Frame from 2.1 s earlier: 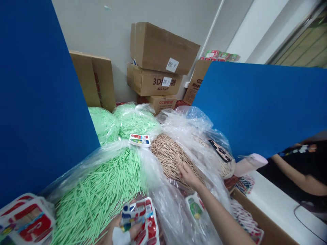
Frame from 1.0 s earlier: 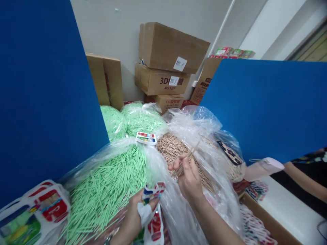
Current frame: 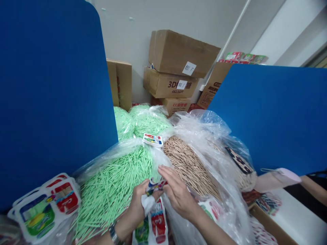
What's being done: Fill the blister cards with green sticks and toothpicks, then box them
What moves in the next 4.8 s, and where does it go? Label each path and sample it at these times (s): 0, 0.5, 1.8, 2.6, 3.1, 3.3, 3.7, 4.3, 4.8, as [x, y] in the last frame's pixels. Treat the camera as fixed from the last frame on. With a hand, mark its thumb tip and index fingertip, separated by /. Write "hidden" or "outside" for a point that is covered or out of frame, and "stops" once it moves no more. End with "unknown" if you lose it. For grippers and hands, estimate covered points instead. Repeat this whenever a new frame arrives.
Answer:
green and red printed blister pack: [156, 186] [143, 185] [105, 180] [107, 180] [117, 186] [113, 191] [110, 188] [111, 184] [107, 186]
bunch of green sticks: hidden hidden [112, 204] [135, 158] [126, 163] [119, 172] hidden hidden hidden
left hand: [162, 191]/[160, 194] [136, 189]/[131, 197] [101, 191]/[92, 200] [106, 192]/[99, 202] [116, 196]/[111, 204] [114, 195]/[111, 204] [111, 195]/[108, 200] [104, 201]/[102, 203] [104, 202]/[101, 205]
right hand: [167, 184]/[162, 167] [143, 179]/[146, 176] [110, 214]/[112, 211] [133, 159]/[131, 162] [121, 166]/[115, 168] [114, 175]/[110, 175] [115, 183]/[108, 168] [134, 205]/[132, 207] [133, 194]/[132, 196]

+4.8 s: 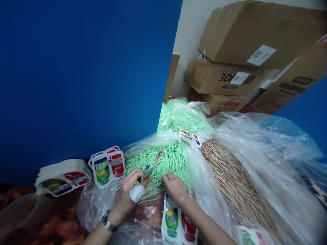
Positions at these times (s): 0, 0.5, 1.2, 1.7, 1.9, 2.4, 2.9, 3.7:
green and red printed blister pack: [151, 167] [155, 170] [155, 181] [166, 173] [164, 175] [159, 181] [130, 189] [114, 168]
green and red printed blister pack: [180, 219] [180, 219] [180, 219] [180, 219] [180, 219] [180, 219] [180, 219] [179, 210]
a few green sticks: [165, 178] [181, 168] [161, 175] hidden hidden hidden hidden hidden
left hand: [148, 179]/[146, 180] [150, 184]/[150, 183] [158, 186]/[155, 188] [155, 175]/[153, 176] [153, 174]/[151, 180] [154, 180]/[151, 182] [125, 183]/[124, 180] [127, 177]/[117, 165]
right hand: [165, 182]/[164, 183] [178, 170]/[181, 154] [162, 177]/[157, 169] [174, 166]/[173, 166] [173, 169]/[172, 171] [169, 175]/[167, 178] [169, 186]/[164, 178] [189, 195]/[188, 196]

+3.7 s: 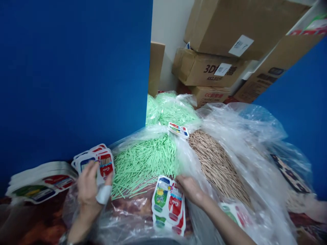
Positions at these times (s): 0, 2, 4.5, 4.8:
green and red printed blister pack: [96, 167] [110, 162] stops
green and red printed blister pack: [169, 199] [164, 187] [175, 202] [199, 222]
right hand: [178, 184]/[177, 185] [172, 180]/[170, 186] [210, 167]/[209, 167] [207, 185]/[206, 185]

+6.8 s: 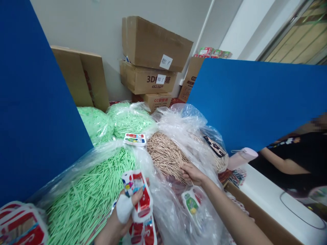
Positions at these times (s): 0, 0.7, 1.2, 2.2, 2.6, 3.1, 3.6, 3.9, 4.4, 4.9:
green and red printed blister pack: [137, 192] [152, 179] [144, 211] hidden hidden [124, 203] [118, 204] [114, 207] [108, 229] outside
bunch of brown sticks: [184, 169] [169, 183] [154, 179] [156, 157] [153, 161] [142, 175] [125, 195] hidden hidden hidden
left hand: [144, 190]/[146, 182] [157, 175]/[158, 167] [152, 200]/[150, 188] unknown
right hand: [179, 165]/[181, 171] [157, 193]/[162, 194] [150, 181]/[147, 178] [154, 160]/[155, 157] unknown

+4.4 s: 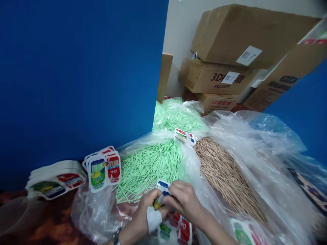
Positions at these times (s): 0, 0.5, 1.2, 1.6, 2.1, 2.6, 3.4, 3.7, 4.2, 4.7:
green and red printed blister pack: [162, 194] [158, 208] [165, 204] [166, 196] [160, 185] [158, 178] [159, 173] [157, 169] stops
bunch of green sticks: hidden hidden [157, 164] [166, 145] [176, 139] [178, 138] [173, 150] [167, 159] hidden hidden
left hand: [167, 206]/[162, 207] [158, 217]/[150, 219] [163, 217]/[152, 216] [161, 207]/[154, 207] [160, 193]/[153, 196] [158, 187]/[150, 191] [159, 179]/[154, 185] [158, 177]/[155, 182] [157, 179]/[154, 184] [152, 178]/[154, 182]
right hand: [163, 197]/[172, 201] [162, 185]/[159, 186] [156, 169]/[153, 169] [165, 145]/[161, 146] [172, 138]/[170, 139] [176, 137]/[173, 138] [169, 151]/[165, 150] [163, 163]/[158, 160] [169, 154]/[158, 146] [164, 160]/[162, 160]

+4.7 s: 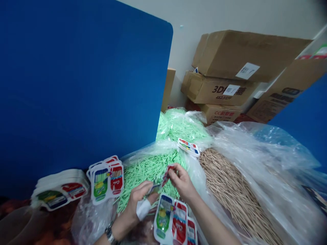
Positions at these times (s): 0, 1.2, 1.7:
green and red printed blister pack: [160, 182] [128, 200] [108, 182]
left hand: [156, 193]/[157, 197] [124, 198]/[124, 194] [103, 182]/[91, 172]
right hand: [168, 172]/[166, 172] [161, 200]/[158, 196] [185, 215]/[185, 208]

